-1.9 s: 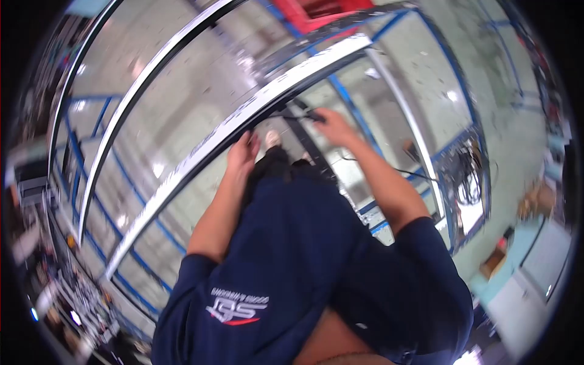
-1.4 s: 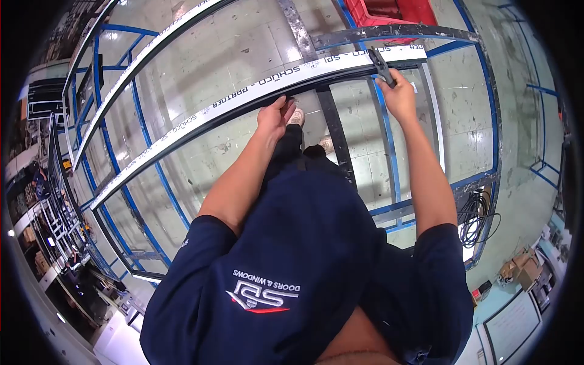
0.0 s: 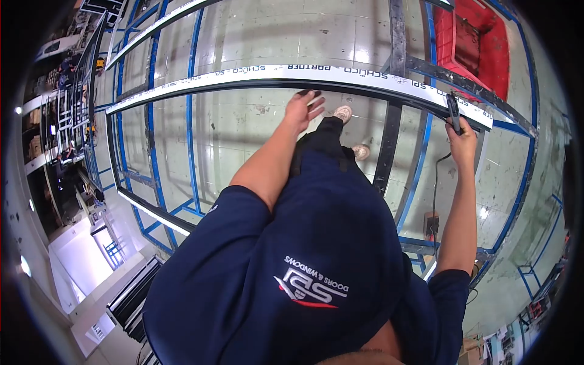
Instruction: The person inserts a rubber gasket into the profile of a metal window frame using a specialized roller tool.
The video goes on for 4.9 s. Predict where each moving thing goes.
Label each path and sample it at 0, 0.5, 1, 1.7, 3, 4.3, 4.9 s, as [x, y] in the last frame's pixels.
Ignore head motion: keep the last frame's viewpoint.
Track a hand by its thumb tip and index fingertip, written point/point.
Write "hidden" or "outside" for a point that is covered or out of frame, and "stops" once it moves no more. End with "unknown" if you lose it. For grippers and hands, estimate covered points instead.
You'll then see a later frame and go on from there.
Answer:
black gasket roller tool: [454, 113] [457, 114] [460, 115] [460, 117] [355, 112] [367, 107] [366, 107]
black rubber gasket strip: [392, 100] [400, 103] [401, 102] [404, 104] [336, 93] [360, 91] [344, 91]
left hand: [313, 91]/[313, 90] [324, 90]/[325, 90] [338, 91]/[339, 90] [345, 91]/[343, 88] [355, 103]/[358, 106] [366, 97]/[371, 102] [365, 99]/[370, 103]
right hand: [448, 124]/[449, 120] [453, 125]/[455, 123] [454, 127]/[457, 125] [454, 128]/[457, 126] [335, 93]/[330, 87] [359, 93]/[353, 88] [343, 92]/[338, 89]

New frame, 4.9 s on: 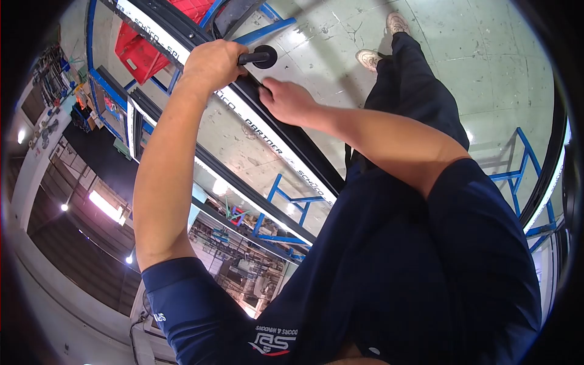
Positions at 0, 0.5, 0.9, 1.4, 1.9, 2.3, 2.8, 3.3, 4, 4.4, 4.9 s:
black gasket roller tool: [249, 58] [249, 56] [247, 55] [179, 23] [165, 130] outside outside [149, 11] [164, 8] stops
black rubber gasket strip: [261, 88] [273, 97] [299, 129] [233, 66] [225, 42] [225, 42] [229, 42] [235, 43] [228, 40] [209, 33] [212, 30]
left hand: [239, 70]/[241, 59] [239, 68]/[243, 53] [237, 70]/[243, 55] [206, 30]/[196, 32] [167, 110]/[172, 103] outside outside [161, 6]/[173, 5] [170, 15]/[176, 6] [166, 17]/[170, 8] [162, 16]/[170, 5]
right hand: [261, 89]/[268, 91] [268, 100]/[278, 99] [299, 134]/[305, 132] [237, 66]/[245, 75] [224, 51]/[234, 51] [223, 54]/[238, 57] [232, 62]/[245, 59] [227, 51]/[244, 48] [222, 43]/[246, 59] [210, 40]/[221, 27] [211, 38]/[220, 25]

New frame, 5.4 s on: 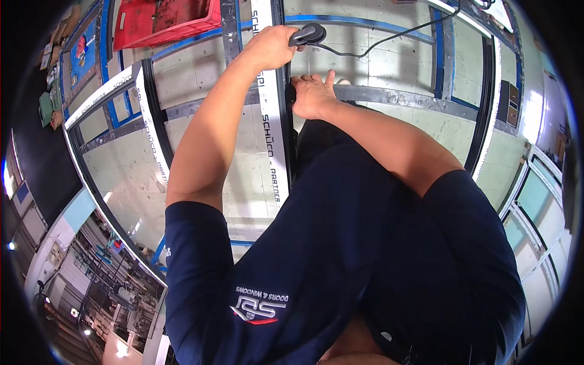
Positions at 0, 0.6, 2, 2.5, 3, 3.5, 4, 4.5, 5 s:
black gasket roller tool: [299, 37] [299, 34] outside outside outside outside outside outside outside
black rubber gasket strip: [291, 89] [290, 75] [286, 63] [282, 53] [288, 23] [291, 26] [286, 44] [284, 34] [282, 25]
left hand: [292, 49]/[300, 46] [294, 44]/[301, 38] outside outside outside outside outside outside outside
right hand: [300, 100]/[297, 82] [287, 81]/[289, 76] [282, 63]/[284, 64] [278, 49]/[280, 55] [280, 24]/[281, 21] [285, 25]/[293, 25] [278, 43]/[284, 49] [279, 32]/[281, 34] [278, 22]/[280, 27]

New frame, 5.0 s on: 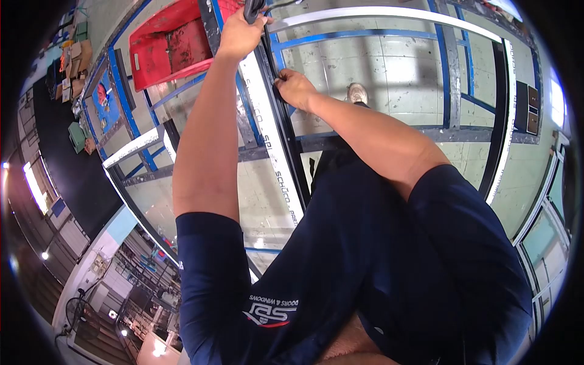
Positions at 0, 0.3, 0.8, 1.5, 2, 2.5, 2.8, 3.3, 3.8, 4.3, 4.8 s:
black gasket roller tool: [251, 14] [250, 16] [257, 18] [264, 30] [229, 208] [310, 265] [327, 268] [345, 285] [340, 289] [336, 282] [317, 227]
black rubber gasket strip: [279, 79] [275, 71] [273, 57] [282, 47] [272, 61] [282, 100] [284, 104] [273, 69] [285, 107] [290, 129] [304, 156]
left hand: [264, 14]/[267, 9] [265, 20]/[266, 12] [263, 26]/[257, 18] [264, 43]/[258, 32] [237, 200]/[232, 194] [312, 257]/[309, 255] [329, 259]/[324, 257] [345, 276]/[342, 275] [339, 283]/[336, 281] [337, 274]/[333, 273] [320, 219]/[321, 210]
right hand: [274, 80]/[278, 79] [271, 69]/[275, 75] [271, 58]/[275, 64] [261, 44]/[261, 48] [274, 60]/[271, 66] [283, 100]/[283, 99] [281, 97]/[283, 102] [270, 60]/[274, 64] [280, 92]/[282, 99] [282, 115]/[287, 122] [332, 188]/[316, 170]

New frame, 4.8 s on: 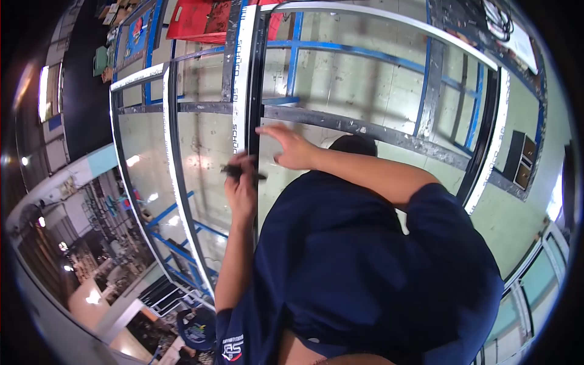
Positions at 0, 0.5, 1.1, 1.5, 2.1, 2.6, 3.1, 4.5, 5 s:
black gasket roller tool: [241, 172] [370, 112] [372, 112] [368, 110] [368, 110] [364, 112] [364, 112] [325, 117] [324, 120]
black rubber gasket strip: [257, 109] [260, 71] [247, 68] [244, 75] [239, 85] [237, 92] [231, 97] [270, 70] [270, 70]
left hand: [245, 163]/[252, 158] [271, 75]/[282, 60] [263, 71]/[262, 68] [263, 73]/[264, 70] [262, 80]/[262, 77] [263, 83]/[261, 80] [260, 88]/[260, 77] [258, 229]/[259, 223] [294, 245]/[297, 242]
right hand: [273, 149]/[264, 127] [378, 112]/[375, 95] [379, 108]/[383, 93] [377, 110]/[382, 94] [373, 114]/[378, 93] [371, 113]/[373, 95] [372, 115]/[371, 97] [309, 121]/[311, 121] [315, 130]/[317, 130]

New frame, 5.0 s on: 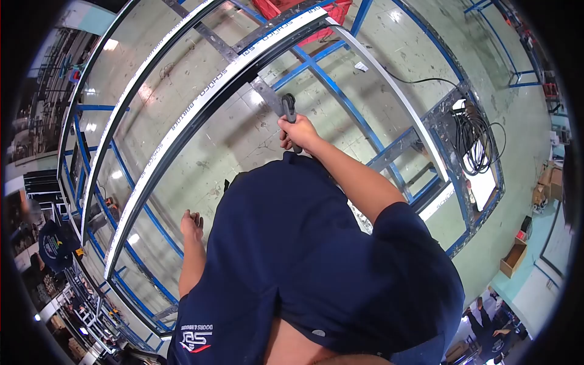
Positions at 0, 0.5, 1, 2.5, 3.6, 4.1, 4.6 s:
black gasket roller tool: [292, 120] [279, 129] [260, 94] [261, 79] [118, 226] [120, 223] [139, 201]
left hand: [185, 209]/[189, 208] [171, 209]/[174, 206] [140, 233]/[143, 232] [130, 234]/[137, 234] [110, 286]/[112, 284] [112, 278]/[113, 277] [111, 278]/[111, 275]
right hand: [280, 121]/[280, 123] [261, 127]/[260, 126] [251, 81]/[250, 88] [254, 84]/[262, 82] [120, 229]/[117, 224] [124, 227]/[122, 222] [135, 202]/[142, 197]

